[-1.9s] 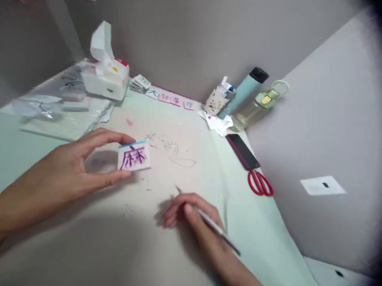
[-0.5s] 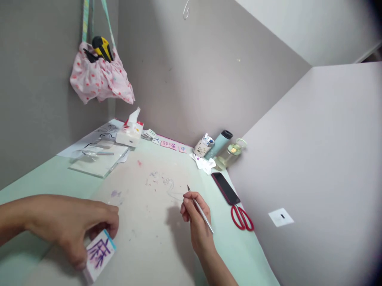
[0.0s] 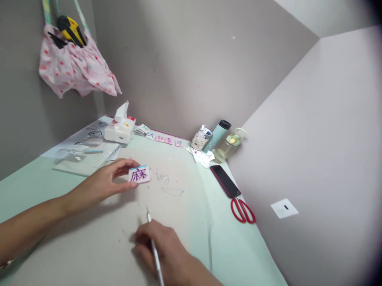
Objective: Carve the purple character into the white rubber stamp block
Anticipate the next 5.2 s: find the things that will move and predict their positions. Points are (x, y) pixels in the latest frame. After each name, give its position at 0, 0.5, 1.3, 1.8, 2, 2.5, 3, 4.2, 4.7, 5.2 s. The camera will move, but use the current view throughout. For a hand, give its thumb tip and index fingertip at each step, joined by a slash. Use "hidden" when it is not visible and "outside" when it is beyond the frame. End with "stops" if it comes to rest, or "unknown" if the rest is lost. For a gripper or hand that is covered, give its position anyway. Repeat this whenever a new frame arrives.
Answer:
white rubber stamp block with purple character: (139, 175) (141, 219) stops
silver craft knife: (155, 253) (185, 221) (179, 239) (176, 247) (172, 249) (169, 252) (171, 252) (177, 219) (177, 224) (177, 225)
left hand: (139, 180)/(139, 167) (136, 225)/(147, 208) (137, 228)/(146, 208) (138, 226)/(146, 209) (138, 225)/(145, 210) (139, 224)/(144, 210) (142, 223)/(141, 211) (142, 223)/(148, 209) stops
right hand: (140, 245)/(135, 238) (171, 208)/(165, 211) (157, 226)/(161, 235) (156, 228)/(161, 241) (155, 228)/(160, 241) (156, 230)/(155, 241) (156, 227)/(158, 239) (160, 217)/(163, 224) (159, 220)/(163, 227) (160, 220)/(165, 229)

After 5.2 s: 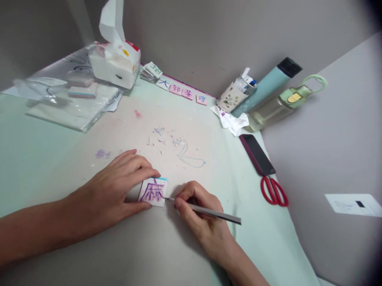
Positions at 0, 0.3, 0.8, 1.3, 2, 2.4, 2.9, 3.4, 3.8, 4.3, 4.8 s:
silver craft knife: (202, 210) (202, 208) (196, 242) (205, 232) (203, 217) (201, 213) (201, 213) (201, 210) (200, 207) (201, 227) (198, 254)
right hand: (178, 199)/(184, 211) (177, 200)/(183, 209) (174, 215)/(178, 236) (173, 227)/(182, 235) (178, 208)/(186, 215) (174, 205)/(183, 211) (173, 207)/(184, 212) (173, 206)/(182, 211) (171, 208)/(180, 212) (172, 215)/(183, 223) (175, 228)/(174, 240)

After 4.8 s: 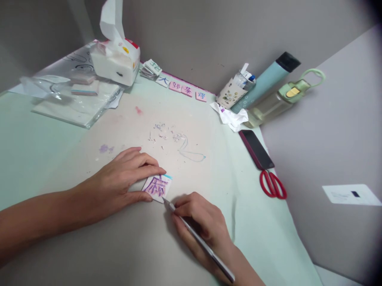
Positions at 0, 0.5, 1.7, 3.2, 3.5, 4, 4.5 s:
white rubber stamp block with purple character: (157, 187) (157, 187) (158, 187) (154, 187) (155, 184) (154, 174) (155, 176)
silver craft knife: (199, 239) (190, 241) (180, 245) (211, 214) (196, 204) (186, 201) (187, 206)
left hand: (153, 189)/(167, 174) (153, 190)/(167, 174) (154, 190)/(167, 175) (150, 193)/(162, 175) (151, 188)/(161, 168) (146, 178)/(154, 184) (144, 178)/(153, 184)
right hand: (177, 217)/(176, 227) (175, 217)/(170, 225) (171, 222)/(165, 230) (187, 190)/(180, 188) (159, 200)/(176, 188) (150, 189)/(169, 181) (147, 189)/(168, 186)

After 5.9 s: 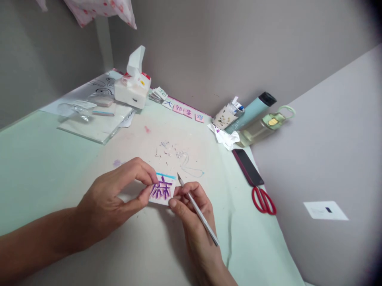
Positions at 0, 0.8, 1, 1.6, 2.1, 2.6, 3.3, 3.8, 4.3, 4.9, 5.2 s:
white rubber stamp block with purple character: (162, 190) (160, 193) (161, 192) (159, 197) (159, 199) (158, 199) (159, 199) (159, 199) (159, 195) (163, 191) (163, 193)
silver craft knife: (198, 210) (199, 212) (199, 210) (214, 208) (201, 229) (200, 232) (197, 239) (199, 236) (202, 223) (213, 225) (211, 216)
left hand: (148, 183)/(148, 190) (156, 179)/(159, 170) (149, 170)/(156, 166) (156, 202)/(166, 185) (156, 208)/(164, 188) (157, 208)/(164, 189) (158, 206)/(164, 190) (160, 204)/(164, 190) (160, 202)/(165, 184) (169, 202)/(163, 178) (169, 206)/(164, 182)
right hand: (169, 201)/(182, 195) (172, 200)/(182, 196) (174, 199)/(183, 196) (195, 193)/(184, 198) (180, 210)/(180, 217) (179, 213)/(179, 218) (178, 217)/(178, 225) (179, 214)/(181, 225) (183, 208)/(179, 216) (194, 210)/(189, 213) (194, 206)/(190, 213)

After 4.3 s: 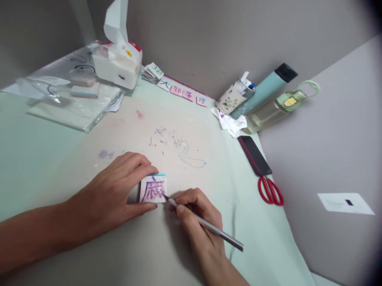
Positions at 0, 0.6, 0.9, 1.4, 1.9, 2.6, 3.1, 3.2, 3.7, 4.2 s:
white rubber stamp block with purple character: (153, 189) (155, 186) (156, 189) (156, 191) (157, 192) (160, 192) (163, 201) (163, 203) (164, 208) (165, 205)
silver craft knife: (203, 222) (215, 229) (214, 217) (216, 230) (211, 209) (217, 220) (219, 224) (220, 226) (219, 243) (212, 249)
left hand: (154, 197)/(160, 177) (162, 200)/(155, 171) (162, 205)/(157, 176) (159, 205)/(156, 179) unknown
right hand: (180, 204)/(176, 213) (192, 211)/(186, 214) (192, 206)/(188, 213) (186, 211)/(186, 220) (193, 201)/(195, 209) (191, 202)/(188, 210) (191, 205)/(189, 214) (191, 206)/(189, 214) (190, 216)/(187, 227) (183, 218)/(182, 228)

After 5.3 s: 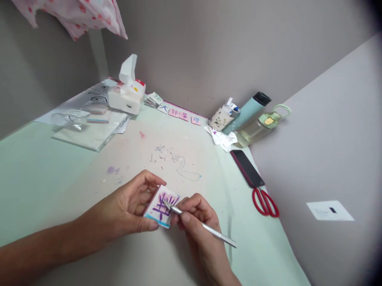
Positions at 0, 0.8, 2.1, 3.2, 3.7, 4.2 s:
white rubber stamp block with purple character: (162, 207) (163, 214) (164, 217) (161, 217) (166, 210) (170, 204)
silver craft knife: (199, 224) (202, 216) (201, 223) (197, 215) (203, 213) (206, 214)
left hand: (161, 225)/(159, 190) (160, 231)/(169, 192) (164, 205)/(155, 205) (155, 203)/(156, 210) (150, 191)/(149, 200) (160, 212)/(159, 185)
right hand: (181, 212)/(182, 216) (183, 205)/(183, 204) (175, 212)/(179, 213) (173, 206)/(179, 209) (180, 202)/(186, 207) (183, 205)/(188, 204)

